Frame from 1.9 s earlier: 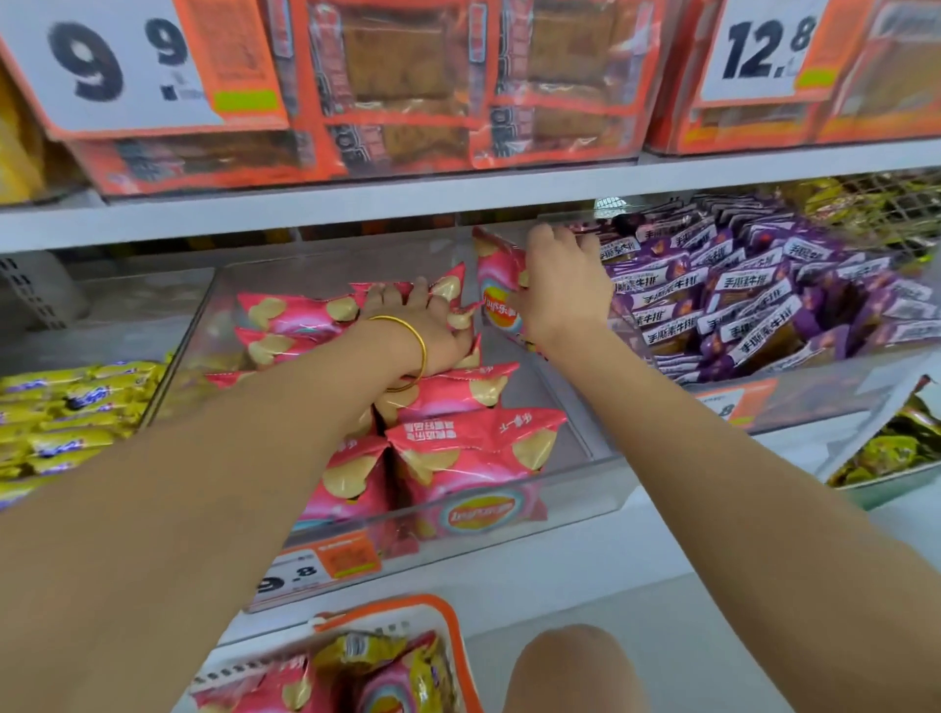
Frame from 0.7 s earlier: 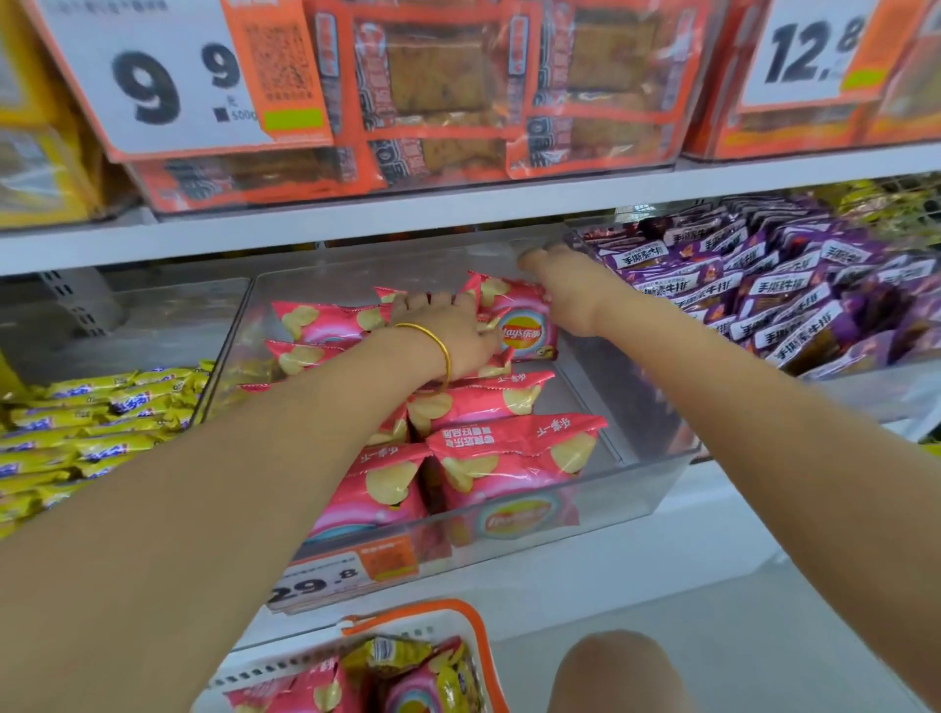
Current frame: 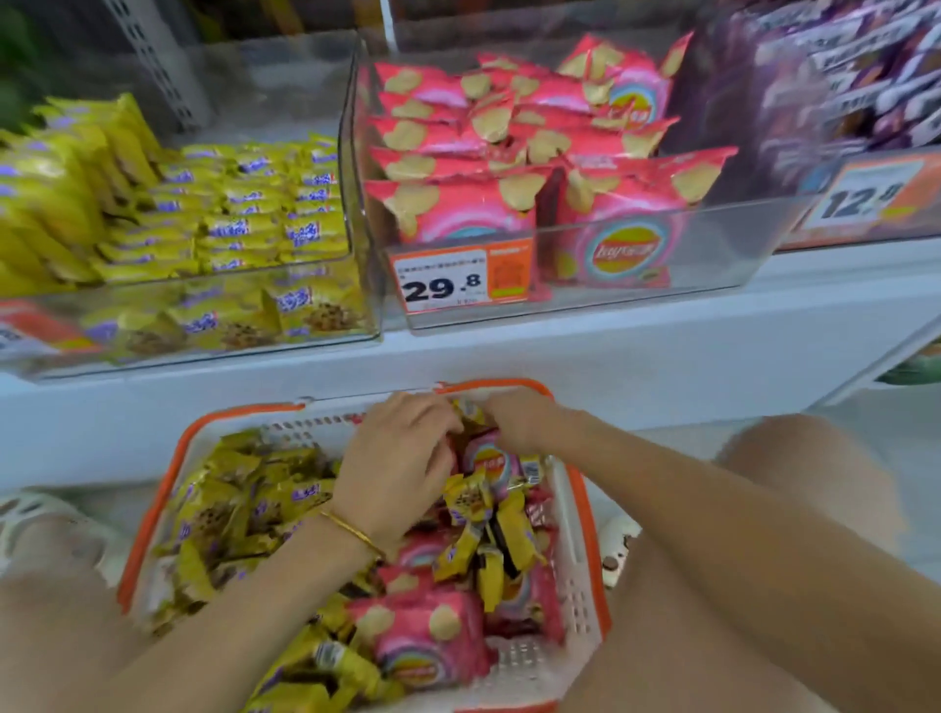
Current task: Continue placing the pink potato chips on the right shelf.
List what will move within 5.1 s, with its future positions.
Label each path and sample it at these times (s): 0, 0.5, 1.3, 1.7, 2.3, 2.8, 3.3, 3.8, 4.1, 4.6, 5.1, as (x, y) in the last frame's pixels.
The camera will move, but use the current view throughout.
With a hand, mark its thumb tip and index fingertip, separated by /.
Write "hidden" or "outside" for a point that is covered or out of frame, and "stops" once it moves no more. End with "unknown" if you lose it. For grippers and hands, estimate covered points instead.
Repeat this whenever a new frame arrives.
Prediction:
pink Lay's chip bag: (420, 430) (417, 448) (459, 392) (755, 68) (707, 71) (646, 117) (635, 129) (652, 101) stops
left hand: (441, 441)/(455, 433) (409, 448)/(390, 397) (470, 370)/(469, 301) (604, 26)/outside (664, 103)/(612, 75) (649, 133)/(595, 87) (648, 134)/(599, 89) (572, 132)/(578, 110) (411, 432)/(426, 430) (398, 457)/(412, 451) (441, 448)/(430, 399)
right hand: (498, 430)/(492, 434) (436, 439)/(432, 381) (462, 401)/(453, 330) (751, 48)/(781, 57) (715, 93)/(773, 13) (669, 134)/(629, 51) (670, 141)/(639, 54) (659, 104)/(613, 102) (475, 422)/(472, 437) (497, 446)/(500, 439) (481, 463)/(473, 404)

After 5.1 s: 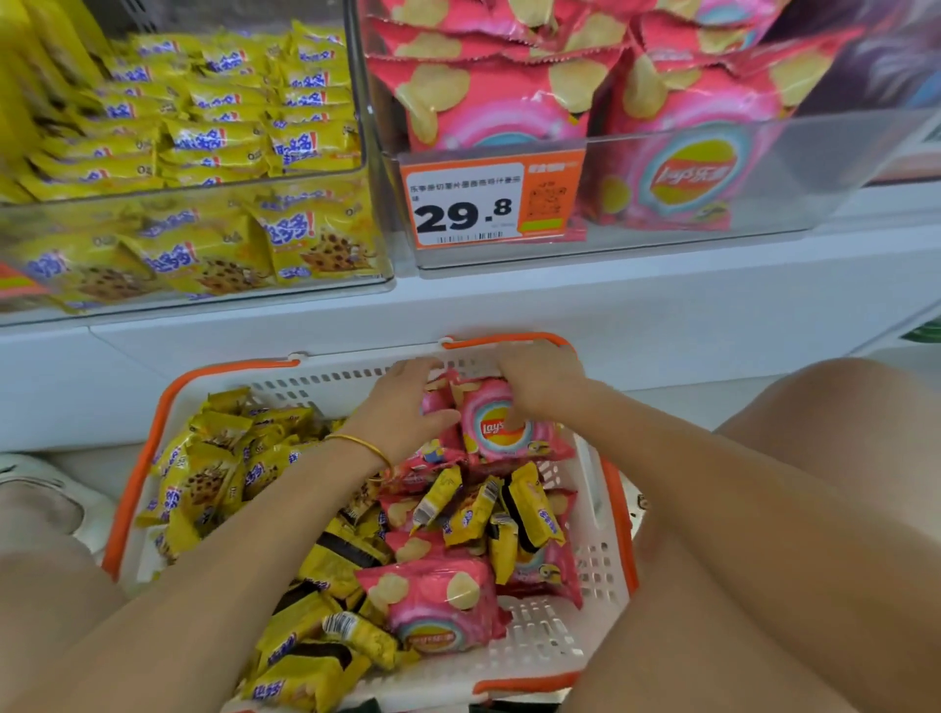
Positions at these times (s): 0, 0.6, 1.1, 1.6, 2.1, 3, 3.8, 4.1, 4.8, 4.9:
pink Lay's chip bag: (503, 423) (586, 336) outside (748, 55) (723, 45) (743, 16) stops
pink Lay's chip bag: (435, 431) (431, 431) (431, 431) (431, 431) (431, 431) (431, 431) (430, 431) (441, 420) outside outside
left hand: (458, 408)/(443, 354) (627, 299)/(568, 254) outside (728, 47)/outside (716, 56)/outside (551, 267)/(551, 266) (398, 404)/(376, 385) (433, 387)/(383, 339) outside outside
right hand: (499, 424)/(488, 360) (582, 288)/(634, 274) outside (754, 32)/outside (762, 63)/outside (599, 252)/(566, 246) (443, 441)/(463, 423) (466, 427)/(486, 406) outside outside

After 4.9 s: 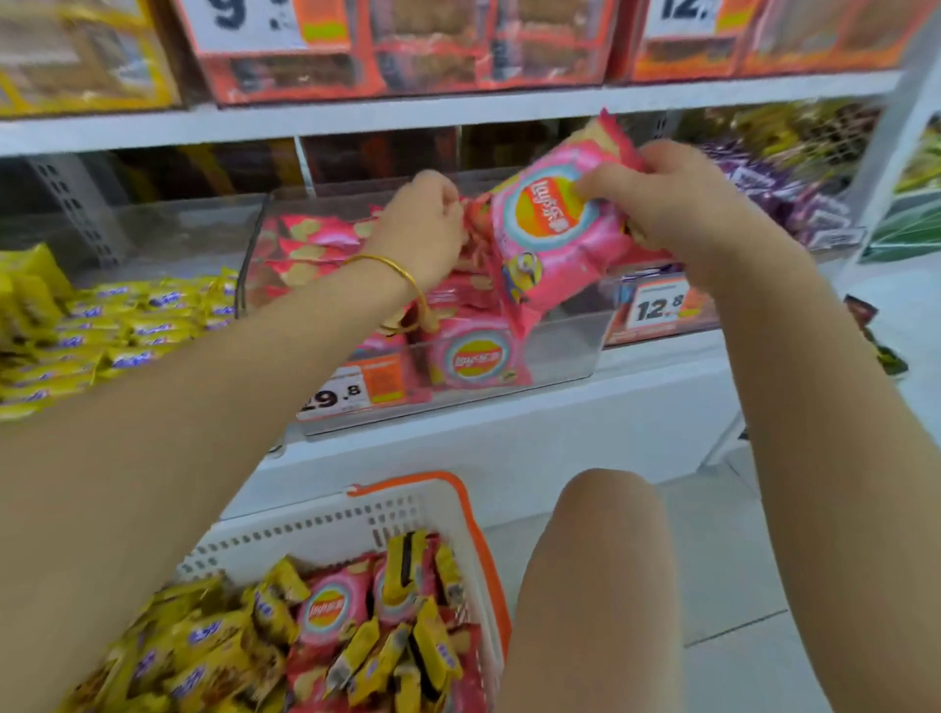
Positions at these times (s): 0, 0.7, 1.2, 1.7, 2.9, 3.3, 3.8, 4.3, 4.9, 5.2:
pink Lay's chip bag: (556, 221) (542, 278) (527, 282) (527, 282) hidden hidden (522, 280) stops
pink Lay's chip bag: (332, 610) (332, 610) (332, 610) (332, 610) (350, 613) (343, 607) (324, 563) (445, 401) (564, 244) (575, 257)
left hand: (449, 198)/(449, 199) (503, 283)/(475, 256) (498, 289)/(473, 257) (493, 273)/(464, 260) (330, 630)/(329, 557) (334, 625)/(327, 564) (331, 584)/(302, 514) (458, 420)/(446, 288) (532, 297)/(508, 280) (496, 298)/(482, 298)
right hand: (576, 182)/(586, 196) (537, 267)/(537, 235) (554, 291)/(494, 225) (553, 289)/(520, 219) (393, 542)/(387, 550) (386, 550)/(385, 561) (326, 536)/(343, 471) (445, 393)/(454, 352) (569, 256)/(611, 229) (592, 271)/(581, 225)

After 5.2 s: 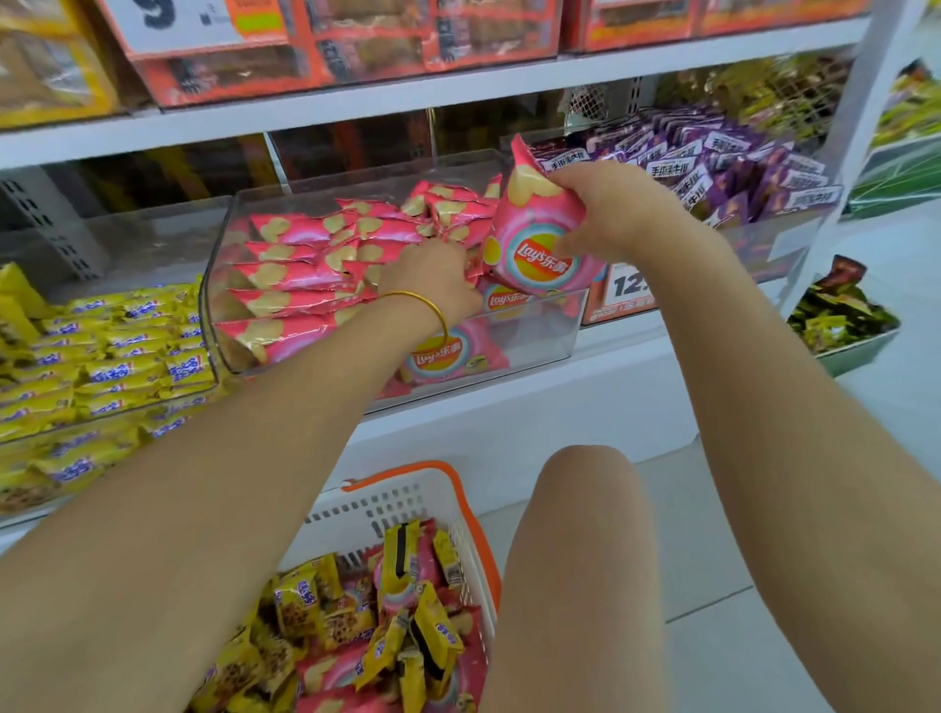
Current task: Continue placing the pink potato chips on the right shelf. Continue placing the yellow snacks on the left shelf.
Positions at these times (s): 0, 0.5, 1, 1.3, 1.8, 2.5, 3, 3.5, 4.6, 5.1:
pink Lay's chip bag: (541, 238) (525, 255) (526, 295) (533, 319) (533, 319) (533, 319) hidden hidden hidden hidden
yellow cookie packet: (346, 617) (346, 617) (346, 617) (346, 617) (346, 617) (346, 617) (313, 605) (216, 542) (95, 280) (93, 273)
left hand: (466, 285)/(450, 286) (484, 293)/(453, 291) (470, 291)/(446, 280) (467, 301)/(453, 273) (454, 280)/(445, 257) (187, 631)/(209, 607) (201, 612)/(217, 588) (96, 553)/(103, 546) outside outside
right hand: (558, 251)/(544, 205) (548, 233)/(515, 207) (541, 262)/(495, 244) (521, 239)/(499, 231) (516, 230)/(488, 222) (321, 574)/(313, 580) (295, 591)/(300, 574) (87, 561)/(98, 513) (69, 261)/(42, 249) (15, 368)/outside

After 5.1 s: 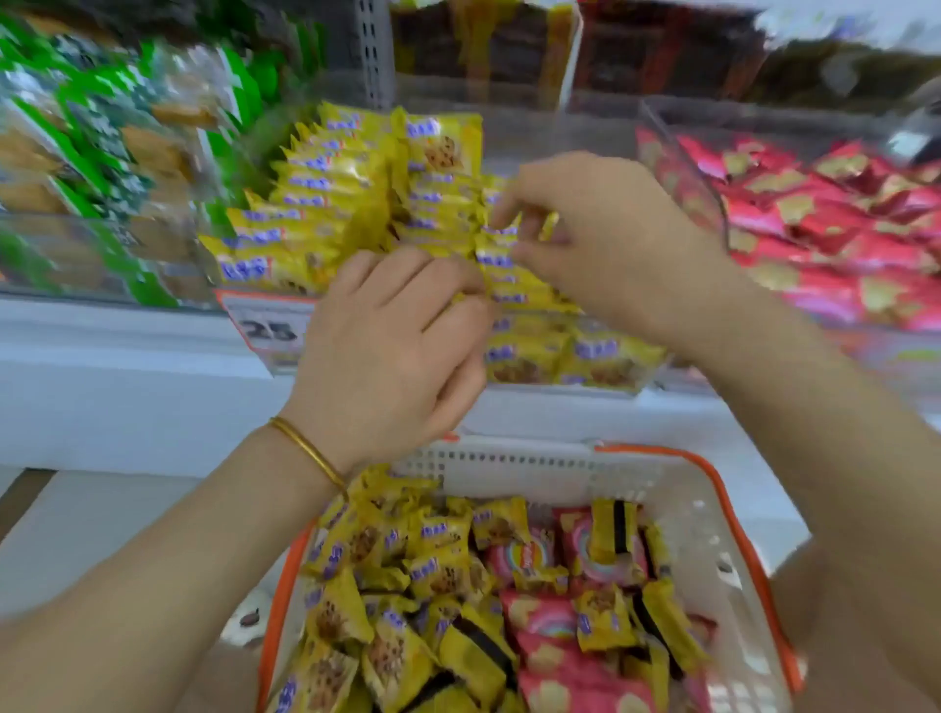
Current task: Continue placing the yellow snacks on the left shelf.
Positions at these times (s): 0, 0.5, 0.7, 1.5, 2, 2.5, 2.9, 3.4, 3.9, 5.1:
yellow cookie packet: (613, 529) (619, 525) (616, 521) (538, 480) (488, 163) (441, 168) (432, 142) stops
yellow cookie packet: (603, 617) (603, 617) (603, 617) (603, 617) (603, 617) (603, 617) (603, 617) (603, 617) (542, 544) (444, 158)
left hand: (471, 318)/(474, 307) (536, 508)/(525, 509) (527, 504)/(518, 509) (556, 451)/(555, 436) (420, 257)/(390, 258) (411, 258)/(391, 259) (449, 279)/(454, 262) (522, 526)/(517, 523) (538, 524)/(508, 531) (392, 260)/(381, 251)
right hand: (524, 235)/(494, 216) (612, 555)/(590, 524) (619, 543)/(594, 519) (569, 483)/(544, 418) (471, 170)/(496, 126) (451, 164)/(448, 139) (509, 198)/(478, 173) (581, 598)/(592, 577) (538, 567)/(542, 482) (438, 154)/(458, 121)

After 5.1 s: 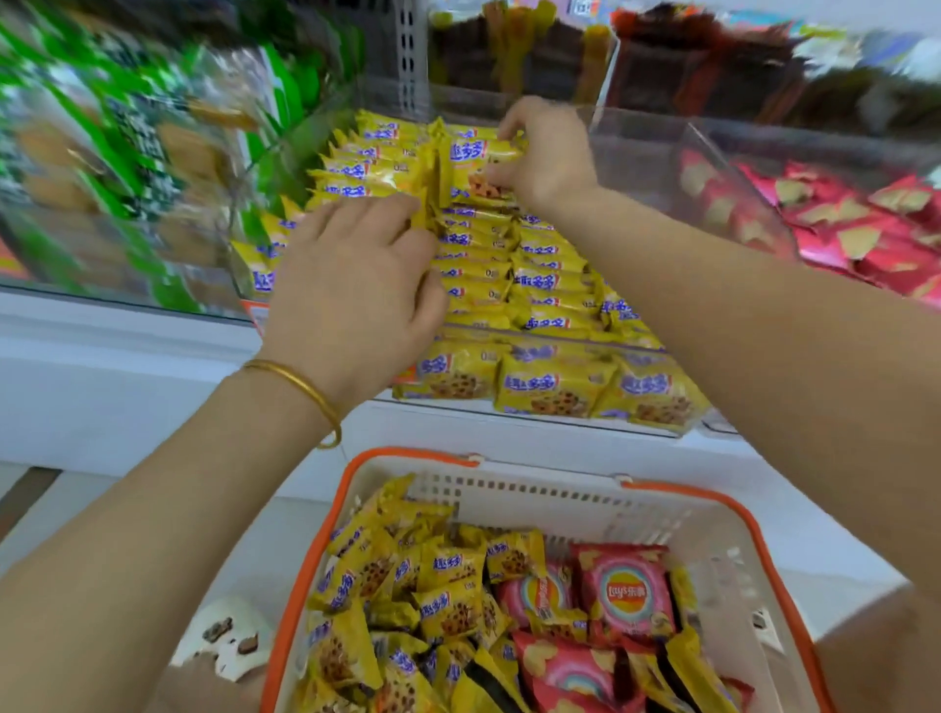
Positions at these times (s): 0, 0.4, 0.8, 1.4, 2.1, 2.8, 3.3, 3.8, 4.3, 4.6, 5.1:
yellow cookie packet: (482, 169) (475, 177) (482, 175) (533, 205) hidden hidden hidden hidden hidden hidden hidden
yellow cookie packet: (691, 673) (691, 673) (691, 673) (691, 673) (596, 558) (540, 269) (473, 192) (475, 190) (466, 185) (469, 185) (500, 201)
left hand: (430, 273)/(416, 262) (431, 267)/(420, 266) (439, 254)/(435, 244) (590, 554)/(580, 536) (637, 630)/(615, 541) (548, 257)/(522, 193) (426, 196)/(410, 209) (429, 199)/(415, 214) (425, 203)/(414, 220) (429, 198)/(412, 217) (568, 425)/(556, 412)
right hand: (477, 165)/(499, 131) (485, 173)/(503, 138) (517, 182)/(506, 123) (664, 571)/(659, 560) (600, 536)/(605, 540) (547, 282)/(552, 233) (469, 194)/(486, 151) (476, 187)/(507, 135) (466, 180)/(509, 144) (471, 187)/(522, 135) (615, 432)/(613, 429)

